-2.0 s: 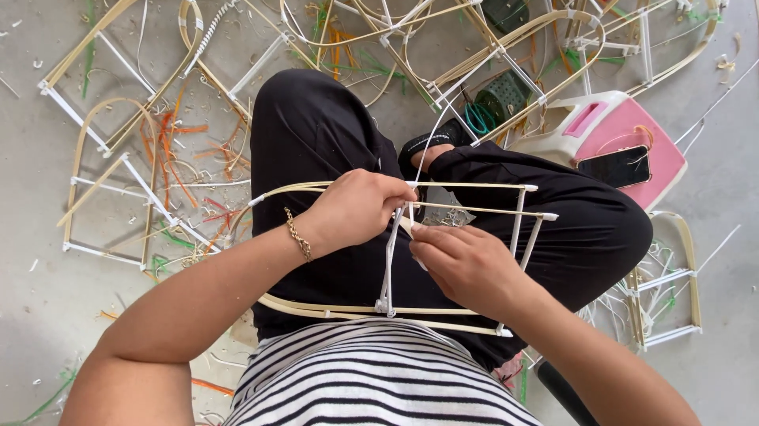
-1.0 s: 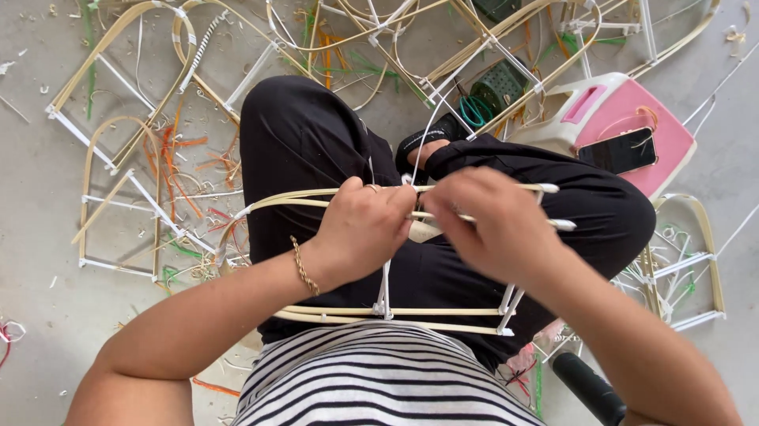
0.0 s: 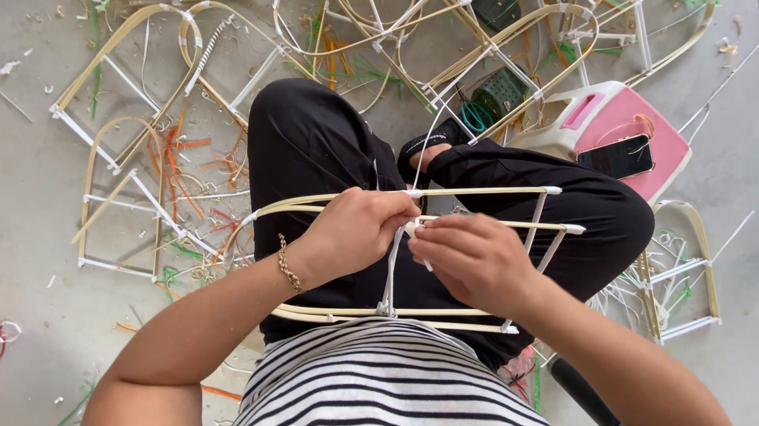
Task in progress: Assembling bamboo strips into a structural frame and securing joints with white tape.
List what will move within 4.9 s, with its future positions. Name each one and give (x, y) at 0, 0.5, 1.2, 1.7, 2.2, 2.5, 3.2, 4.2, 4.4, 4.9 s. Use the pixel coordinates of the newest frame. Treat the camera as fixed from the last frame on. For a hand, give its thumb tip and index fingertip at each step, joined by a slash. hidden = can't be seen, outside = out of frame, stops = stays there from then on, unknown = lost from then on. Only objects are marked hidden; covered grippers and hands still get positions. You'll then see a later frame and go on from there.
white tape strip: (413, 228) (427, 215) (421, 227) (419, 224) (414, 215) (411, 214) stops
left hand: (410, 218)/(414, 213) (430, 249)/(417, 236) (422, 238)/(413, 225) (406, 226)/(417, 217) (405, 213)/(413, 207) (396, 217)/(402, 211) (404, 213)/(403, 207) (397, 217)/(405, 212) (404, 221)/(402, 214) (404, 219)/(400, 213)
right hand: (422, 259)/(411, 245) (437, 215)/(447, 225) (435, 231)/(426, 217) (431, 228)/(417, 218) (425, 213)/(425, 211) (427, 213)/(427, 210) (425, 215)/(422, 204) (414, 219)/(424, 206) (413, 219)/(423, 206) (424, 228)/(417, 218)

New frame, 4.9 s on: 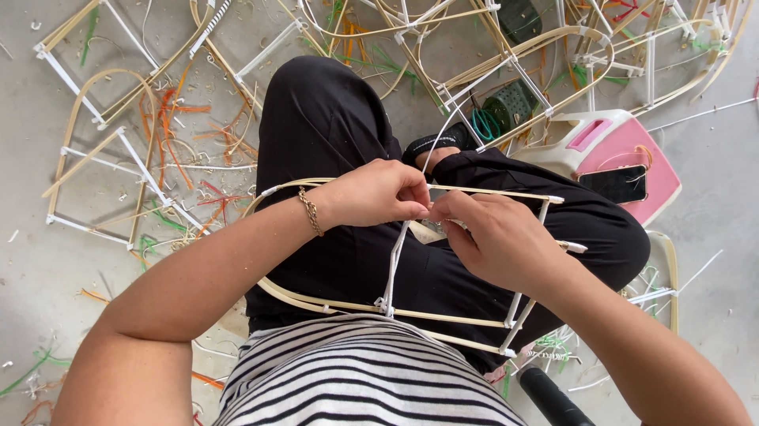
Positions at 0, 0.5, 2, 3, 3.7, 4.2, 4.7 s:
arched bamboo frame with white crossbars: (401, 253) (408, 255) (412, 251) (449, 223) (447, 231) (404, 238) (423, 239)
white tape strip: (431, 213) (438, 216) (438, 203) (439, 194) (436, 219) (417, 301) (417, 301)
left hand: (425, 215)/(420, 208) (426, 223)/(420, 214) (431, 227)/(418, 219) (412, 197)/(435, 182) (409, 221)/(439, 209) (390, 177)/(410, 161) (409, 234)/(430, 223)
right hand: (448, 225)/(442, 215) (446, 217)/(427, 211) (450, 227)/(437, 214) (425, 200)/(416, 195) (429, 215)/(434, 218) (442, 332)/(442, 273) (430, 327)/(434, 285)

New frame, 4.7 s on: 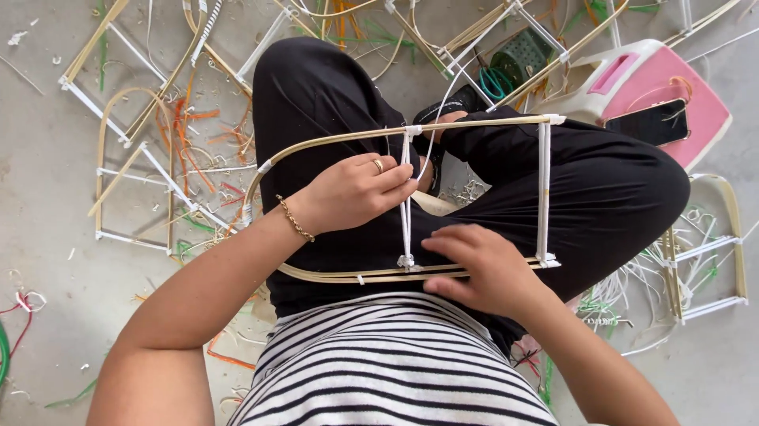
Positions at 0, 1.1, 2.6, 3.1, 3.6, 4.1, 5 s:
arched bamboo frame with white crossbars: (407, 199) (411, 196) (399, 173) (422, 167) (415, 156) (408, 163) (394, 164)
white tape strip: (406, 260) (406, 260) (410, 221) (432, 203) (432, 199) (439, 226) (450, 207)
left hand: (392, 196)/(411, 181) (382, 191)/(398, 173) (388, 240)/(365, 232) (423, 192)/(426, 180) (416, 214)/(420, 204) (410, 191)/(436, 139) (439, 213)/(444, 212)
right hand: (427, 286)/(427, 244) (452, 269)/(462, 249) (410, 198)/(404, 206) (445, 166)/(432, 182) (441, 199)/(416, 203) (446, 224)/(436, 222) (449, 227)/(457, 215)

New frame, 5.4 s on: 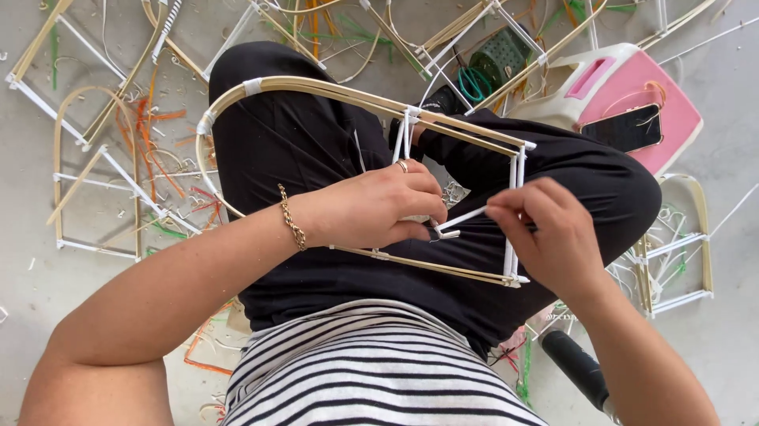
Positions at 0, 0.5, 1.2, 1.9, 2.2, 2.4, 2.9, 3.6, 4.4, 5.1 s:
arched bamboo frame with white crossbars: (379, 178) (384, 180) (383, 176) (383, 177) (385, 177) (384, 176) (378, 170) (387, 166) (387, 187) (414, 140)
white tape strip: (457, 221) (451, 222) (441, 219) (448, 214) (454, 210) (454, 209) (449, 200) (385, 232) (412, 215) (447, 179)
left hand: (429, 239)/(436, 226) (429, 231)/(438, 219) (436, 211)/(460, 201) (430, 215)/(448, 207) (443, 211)/(451, 198) (443, 214)/(446, 199) (439, 196)/(441, 186) (373, 250)/(367, 241) (380, 223)/(404, 206) (430, 116)/(434, 103)
right hand: (491, 211)/(496, 205) (465, 217)/(462, 207) (453, 218)/(455, 209) (451, 219)/(447, 219) (451, 221)/(463, 204) (452, 215)/(461, 206) (444, 209)/(451, 201) (417, 244)/(387, 230) (439, 241)/(420, 233) (464, 119)/(444, 137)

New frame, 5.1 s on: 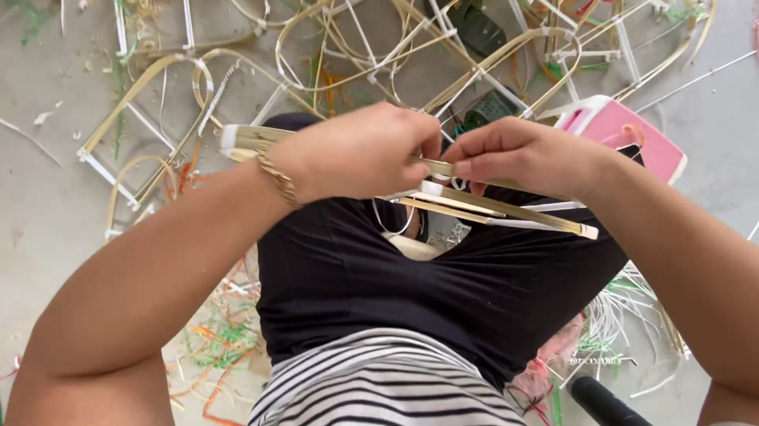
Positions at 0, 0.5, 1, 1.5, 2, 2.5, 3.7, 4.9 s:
arched bamboo frame with white crossbars: (415, 187) (438, 215) (439, 221) (446, 227) (444, 233) (431, 222) (424, 227) (421, 218)
white tape strip: (446, 219) (467, 197) (464, 202) (476, 207) (479, 219) (454, 214) (426, 162) (416, 221)
left hand: (427, 168)/(431, 156) (439, 197)/(427, 189) (430, 202)/(436, 190) (439, 200)/(451, 189) (437, 210)/(449, 200) (428, 204)/(441, 189) (420, 212)/(417, 200) (416, 187)/(423, 174)
right hand: (457, 169)/(442, 184) (464, 171)/(451, 183) (467, 188)/(459, 205) (473, 199)/(461, 210) (475, 200)/(467, 220) (474, 191)/(475, 169) (427, 143)/(430, 159) (432, 221)/(403, 208)

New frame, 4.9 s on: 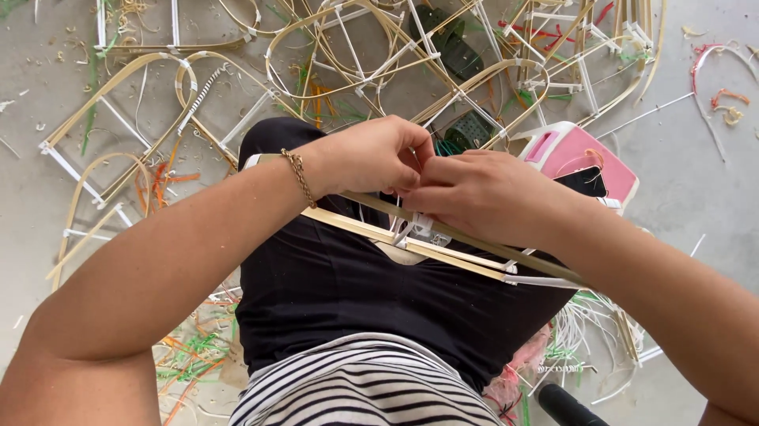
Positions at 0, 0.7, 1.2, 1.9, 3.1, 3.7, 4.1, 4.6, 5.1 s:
arched bamboo frame with white crossbars: (421, 219) (429, 222) (425, 227) (428, 250) (423, 233) (425, 236) (429, 255) (431, 250) (427, 243)
white tape strip: (420, 220) (434, 196) (447, 195) (439, 178) (447, 223) (438, 215) (419, 228) (423, 183) (434, 193)
left hand: (417, 189)/(423, 177) (425, 194)/(432, 189) (420, 199)/(420, 188) (412, 234)/(418, 221) (420, 212)/(428, 200) (422, 222)/(418, 210) (423, 245)/(421, 230) (428, 240)/(423, 227) (418, 226)/(426, 211)
right hand: (435, 220)/(409, 207) (454, 227)/(451, 219) (473, 210)/(465, 204) (432, 182)/(433, 195) (441, 236)/(438, 233) (458, 216)/(444, 228) (425, 206)/(424, 221) (426, 208)/(416, 204) (437, 183)/(456, 185)

